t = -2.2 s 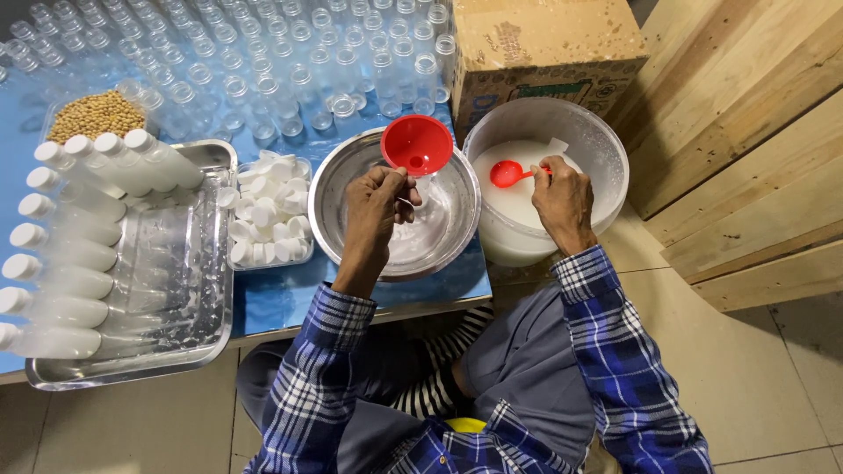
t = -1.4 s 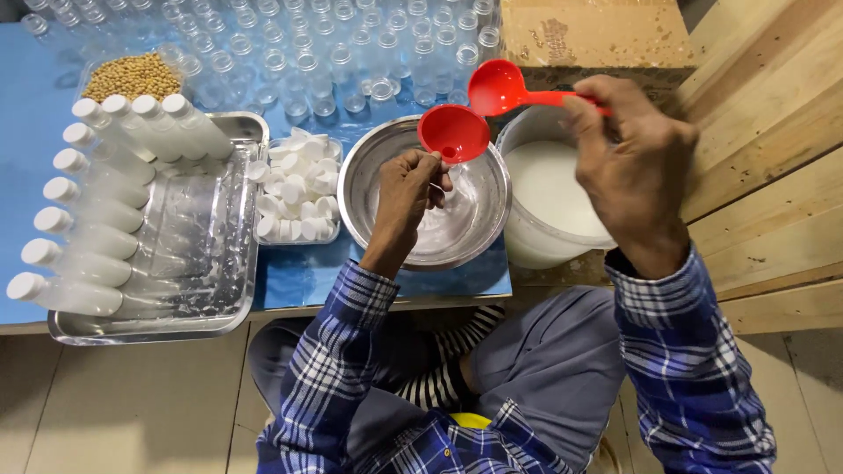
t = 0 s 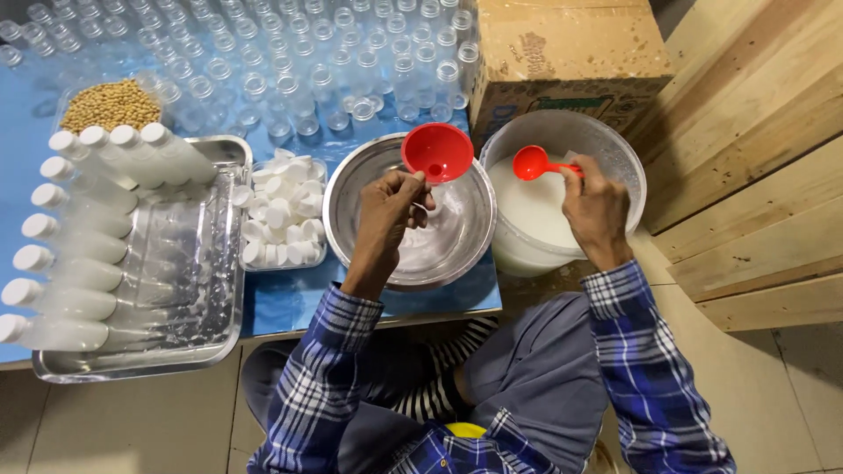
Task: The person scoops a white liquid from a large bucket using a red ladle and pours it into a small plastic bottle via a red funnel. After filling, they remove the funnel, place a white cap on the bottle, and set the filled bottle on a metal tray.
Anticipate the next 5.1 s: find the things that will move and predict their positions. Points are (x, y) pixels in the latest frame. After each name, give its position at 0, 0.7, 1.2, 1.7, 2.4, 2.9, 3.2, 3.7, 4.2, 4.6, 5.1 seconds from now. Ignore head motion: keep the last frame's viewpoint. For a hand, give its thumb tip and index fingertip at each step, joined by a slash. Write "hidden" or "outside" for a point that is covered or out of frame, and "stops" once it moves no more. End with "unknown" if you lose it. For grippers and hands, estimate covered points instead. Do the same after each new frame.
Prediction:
red plastic ladle: (540, 165) (528, 172) (522, 178) (519, 183) (484, 118) (522, 116) (536, 170) (525, 180) (512, 121) (445, 126) (535, 133)
right hand: (562, 167)/(571, 165) (569, 170)/(572, 167) (543, 173)/(549, 169) (548, 176)/(552, 173) (535, 131)/(544, 112) (565, 156)/(572, 144) (554, 171)/(562, 165) (565, 170)/(568, 170) (586, 103)/(589, 105) (493, 159)/(488, 151) (574, 146)/(580, 142)

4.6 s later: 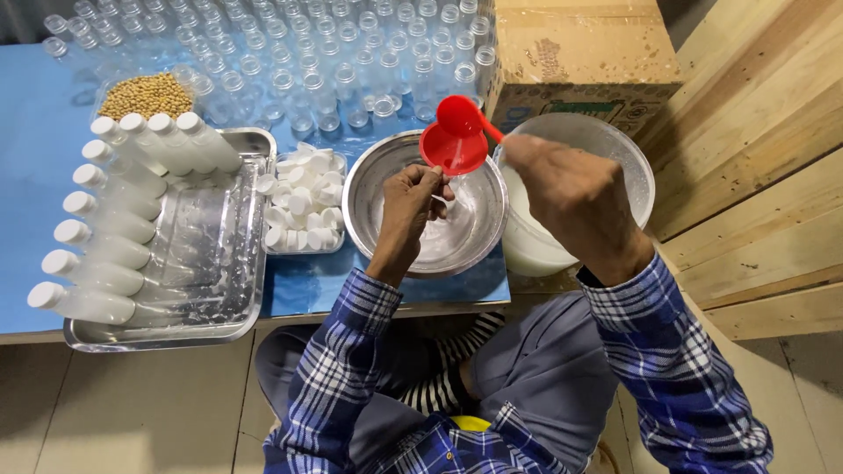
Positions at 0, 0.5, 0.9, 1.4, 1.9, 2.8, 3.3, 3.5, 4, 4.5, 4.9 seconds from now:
red plastic ladle: (470, 118) (553, 132) (546, 171) (545, 171) (534, 178) (503, 107) (475, 127) (551, 133) (547, 192) (548, 189) (552, 186)
right hand: (514, 151)/(511, 142) (591, 145)/(596, 142) (569, 166)/(575, 162) (577, 166)/(582, 163) (566, 172)/(570, 169) (539, 120)/(546, 101) (522, 166)/(517, 154) (582, 144)/(599, 139) (567, 181)/(575, 181) stops

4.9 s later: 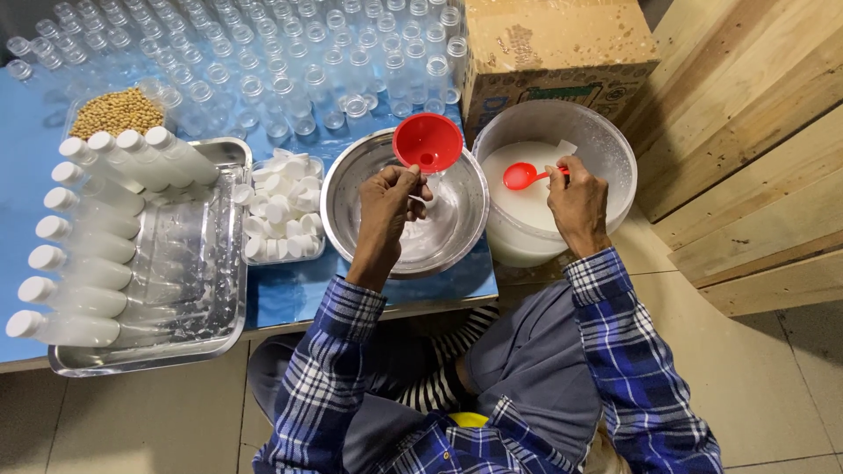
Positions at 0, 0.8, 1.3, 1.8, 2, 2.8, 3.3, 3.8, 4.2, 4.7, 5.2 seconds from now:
red plastic ladle: (529, 176) (505, 117) (439, 106) (529, 183) (528, 182) (538, 148) (439, 114) (524, 142) (524, 177) stops
right hand: (549, 168)/(557, 168) (571, 106)/(578, 105) (488, 163)/(481, 147) (548, 173)/(556, 171) (545, 173)/(554, 172) (575, 140)/(582, 142) (476, 144)/(474, 127) (549, 147)/(560, 139) (539, 170)/(548, 167) (542, 170)/(551, 166) (546, 168)/(553, 166)

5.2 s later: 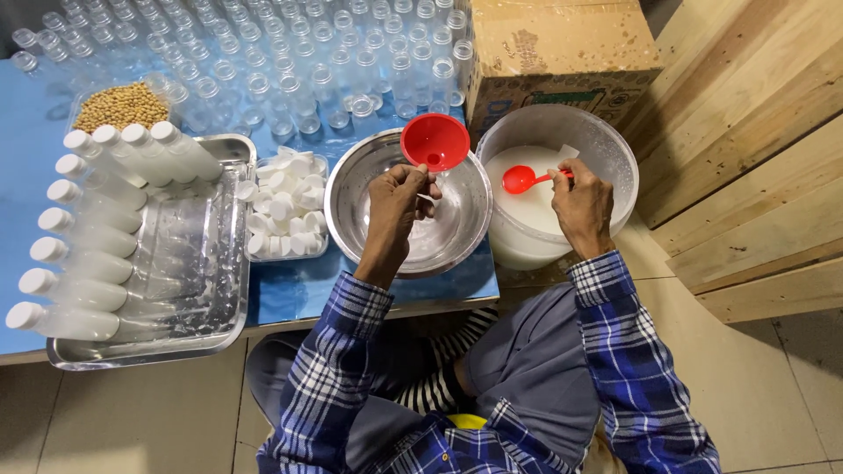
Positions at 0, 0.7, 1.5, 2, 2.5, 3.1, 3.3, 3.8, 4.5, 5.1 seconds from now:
red plastic ladle: (528, 179) (537, 143) (521, 117) (530, 184) (530, 182) (492, 112) (457, 107) (533, 160) (528, 180) (532, 137)
right hand: (551, 170)/(559, 168) (589, 130)/(592, 132) (555, 138)/(565, 128) (545, 176)/(554, 173) (552, 171)/(559, 170) (538, 110)/(548, 102) (490, 144)/(490, 122) (552, 159)/(562, 153) (545, 173)/(554, 171) (588, 129)/(593, 131)

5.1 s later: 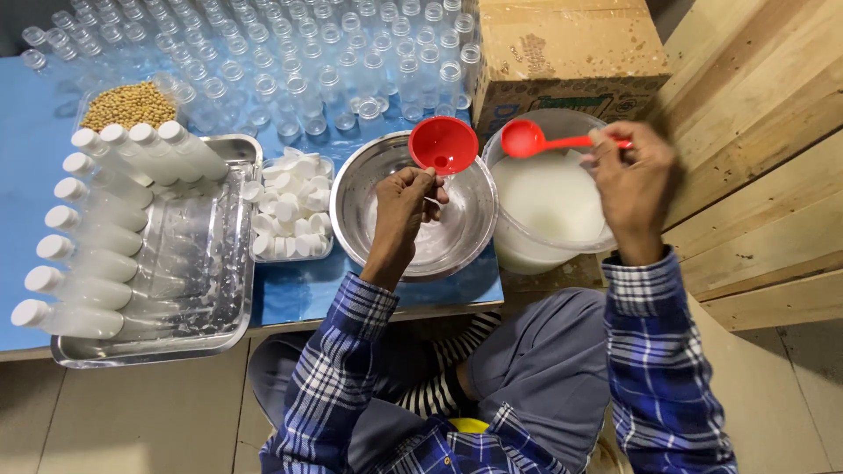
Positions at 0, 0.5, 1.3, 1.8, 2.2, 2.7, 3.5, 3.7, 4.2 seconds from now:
red plastic ladle: (539, 141) (455, 117) (530, 197) (549, 154) (472, 119) (537, 154) (531, 186) stops
right hand: (596, 133)/(601, 135) (489, 148)/(483, 136) (545, 186)/(556, 183) (588, 147)/(597, 150) (509, 147)/(509, 131) (565, 162)/(573, 156) (550, 182)/(555, 179) stops

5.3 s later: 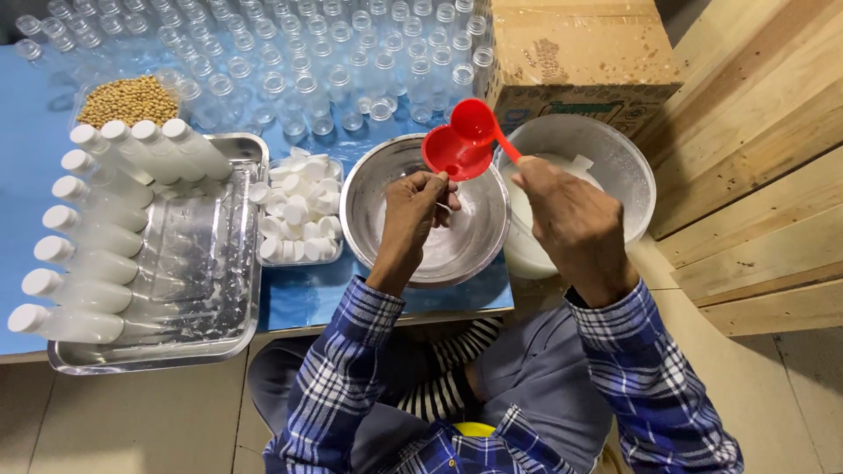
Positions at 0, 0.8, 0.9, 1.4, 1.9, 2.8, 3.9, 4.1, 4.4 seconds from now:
red plastic ladle: (485, 128) (549, 192) (549, 194) (552, 160) (488, 118) (544, 195) (514, 109) (552, 146) (548, 187)
right hand: (512, 177)/(515, 163) (570, 187)/(579, 185) (569, 188)/(578, 185) (613, 155)/(615, 156) (526, 164)/(530, 151) (563, 187)/(573, 184) (560, 151)/(570, 131) (578, 155)/(588, 145) (562, 183)/(573, 177)

